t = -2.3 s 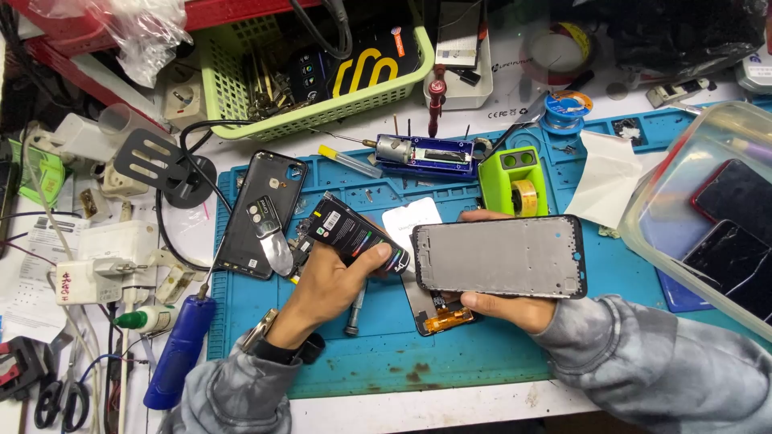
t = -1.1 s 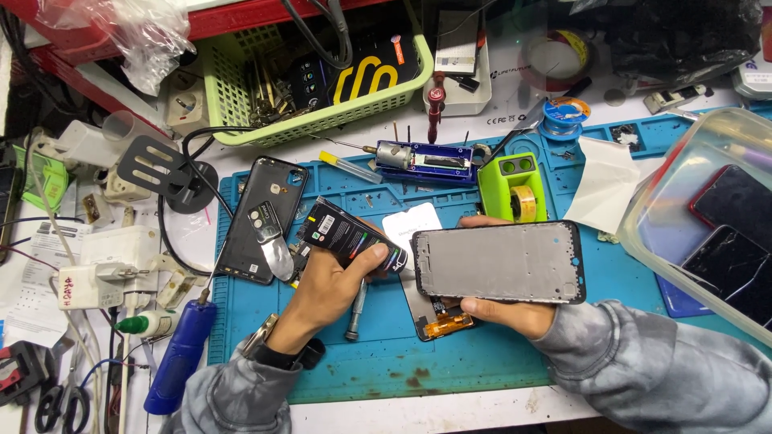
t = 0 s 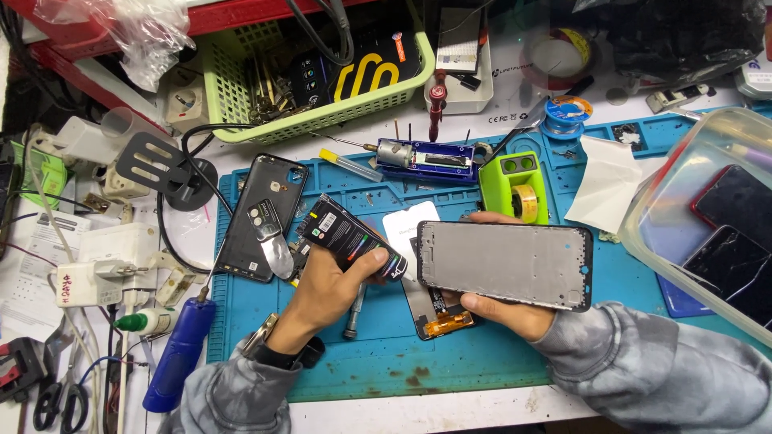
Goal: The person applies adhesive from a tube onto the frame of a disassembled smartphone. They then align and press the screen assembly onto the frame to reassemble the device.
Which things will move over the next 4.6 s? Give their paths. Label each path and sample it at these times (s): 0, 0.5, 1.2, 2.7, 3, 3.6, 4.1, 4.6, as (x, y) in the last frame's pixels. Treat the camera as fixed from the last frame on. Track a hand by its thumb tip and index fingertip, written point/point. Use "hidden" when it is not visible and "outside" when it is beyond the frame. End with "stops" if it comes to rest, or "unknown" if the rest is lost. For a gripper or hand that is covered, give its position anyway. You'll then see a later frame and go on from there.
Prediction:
left hand: (388, 252)/(388, 263) (389, 254)/(386, 269) (392, 257)/(391, 266) (391, 255)/(387, 266) (383, 249)/(389, 251) (386, 248)/(387, 253) (384, 245)/(391, 247) (379, 243)/(386, 239)

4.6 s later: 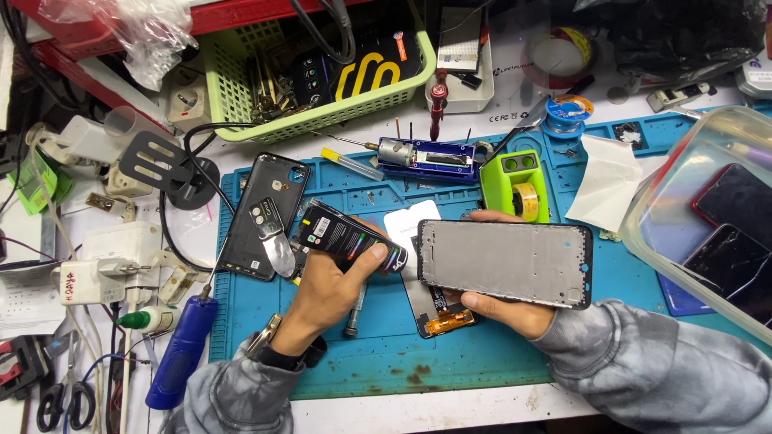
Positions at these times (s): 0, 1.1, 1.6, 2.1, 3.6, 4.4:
black adhesive tube: (351, 239) (337, 247) (336, 249) (331, 257) (332, 229) (334, 233)
gray phone frame with black rim: (504, 263) (511, 248) (483, 265) (462, 283) (470, 273) (466, 272)
left hand: (381, 241)/(388, 238) (333, 246)/(383, 241) (330, 246)/(374, 239) (332, 250)/(370, 240) (359, 233)/(371, 228) (364, 235)/(373, 244)
right hand: (454, 293)/(467, 221) (558, 342)/(491, 181) (487, 228)/(438, 214) (580, 298)/(469, 215) (497, 240)/(426, 267) (499, 238)/(428, 259)

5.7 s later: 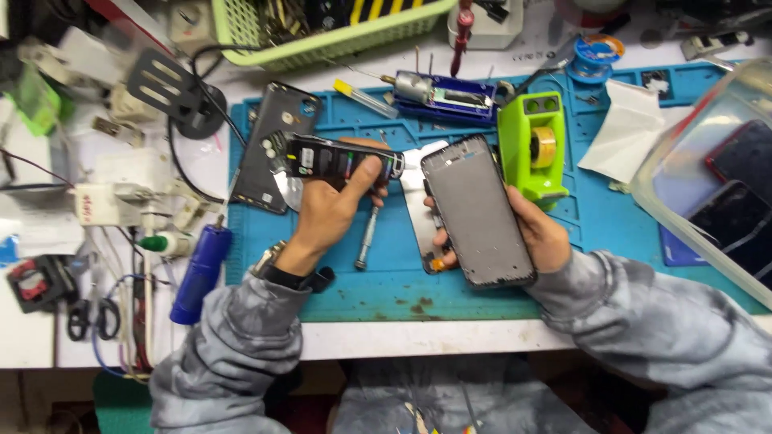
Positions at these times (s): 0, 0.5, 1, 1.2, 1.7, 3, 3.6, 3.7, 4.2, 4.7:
black adhesive tube: (345, 163) (342, 161) (345, 165) (347, 161) (350, 166) (351, 169) (353, 170) (355, 170) (363, 176) (364, 177)
left hand: (374, 164)/(381, 172) (372, 163)/(380, 161) (376, 162)/(384, 159) (376, 166)/(385, 163) (381, 168)/(390, 164) (380, 169)/(392, 161) (384, 171)/(393, 163) (387, 170)/(397, 162) (396, 179)/(408, 171) (396, 181)/(407, 172)

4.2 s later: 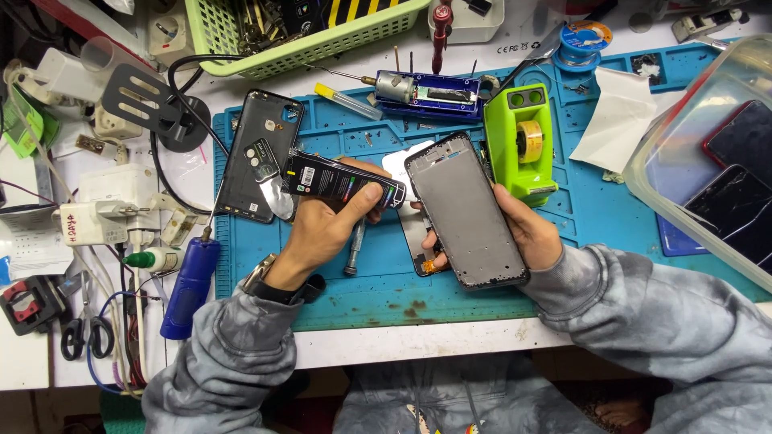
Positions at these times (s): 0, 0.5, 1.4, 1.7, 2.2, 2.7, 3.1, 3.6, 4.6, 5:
black adhesive tube: (345, 183) (346, 185) (338, 180) (331, 178) (335, 180) (357, 197) (357, 200) (353, 195) (352, 193) (344, 191)
left hand: (380, 185)/(392, 176) (379, 187)/(391, 177) (373, 179)/(386, 171) (367, 173)/(379, 164) (371, 179)/(383, 171) (391, 199)/(402, 188) (391, 200)/(400, 188) (386, 194)/(394, 187) (384, 195)/(395, 186) (378, 188)/(389, 179)

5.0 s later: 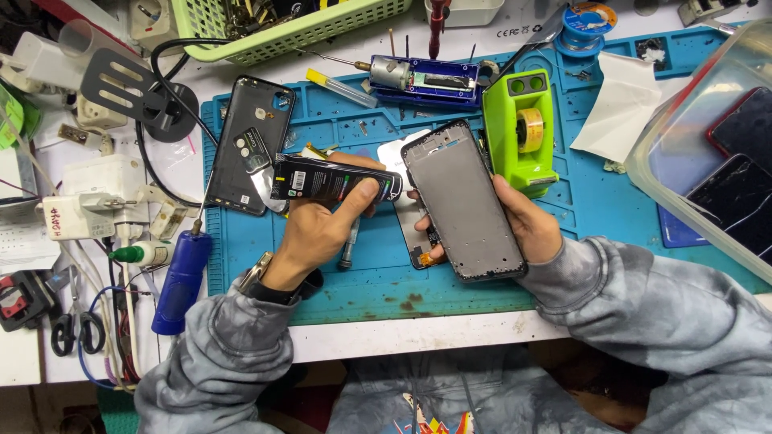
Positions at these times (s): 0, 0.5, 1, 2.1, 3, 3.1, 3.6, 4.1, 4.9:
black adhesive tube: (337, 182) (336, 181) (329, 178) (333, 177) (350, 203) stops
left hand: (372, 178)/(383, 169) (371, 177)/(382, 168) (367, 174)/(380, 163) (370, 183)/(373, 175) (385, 206)/(390, 197) stops
right hand: (493, 177)/(425, 197) (495, 177)/(424, 197) (498, 177)/(423, 197) (504, 177)/(430, 178) stops

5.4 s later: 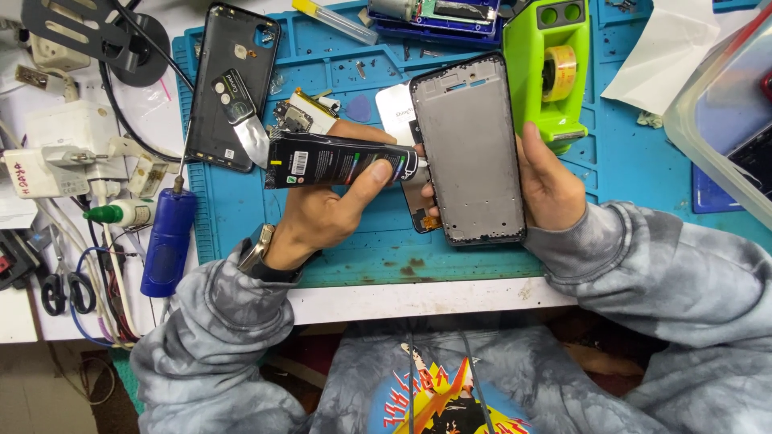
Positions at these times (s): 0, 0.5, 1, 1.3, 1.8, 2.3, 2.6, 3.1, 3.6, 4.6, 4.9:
black adhesive tube: (341, 163) (337, 160) (348, 168) (356, 174) (357, 173) (358, 175) (358, 173) (352, 168) (351, 168) (348, 166) (342, 162)
left hand: (385, 162)/(390, 150) (380, 160)/(385, 141) (391, 172)/(398, 163) (398, 183)/(406, 172) (398, 183)/(406, 172) (399, 184)/(407, 174) (400, 185)/(408, 173) (395, 178)/(401, 171) (393, 175)/(400, 166) (391, 170)/(396, 158) (385, 165)/(392, 148)
right hand: (529, 127)/(437, 131) (529, 128)/(438, 136) (529, 128)/(448, 114) (529, 126)/(444, 112) (528, 126)/(446, 111) (528, 127)/(446, 111) (530, 127)/(444, 113) (527, 126)/(445, 113) (529, 128)/(445, 114) (525, 127)/(448, 116) (527, 129)/(442, 121)

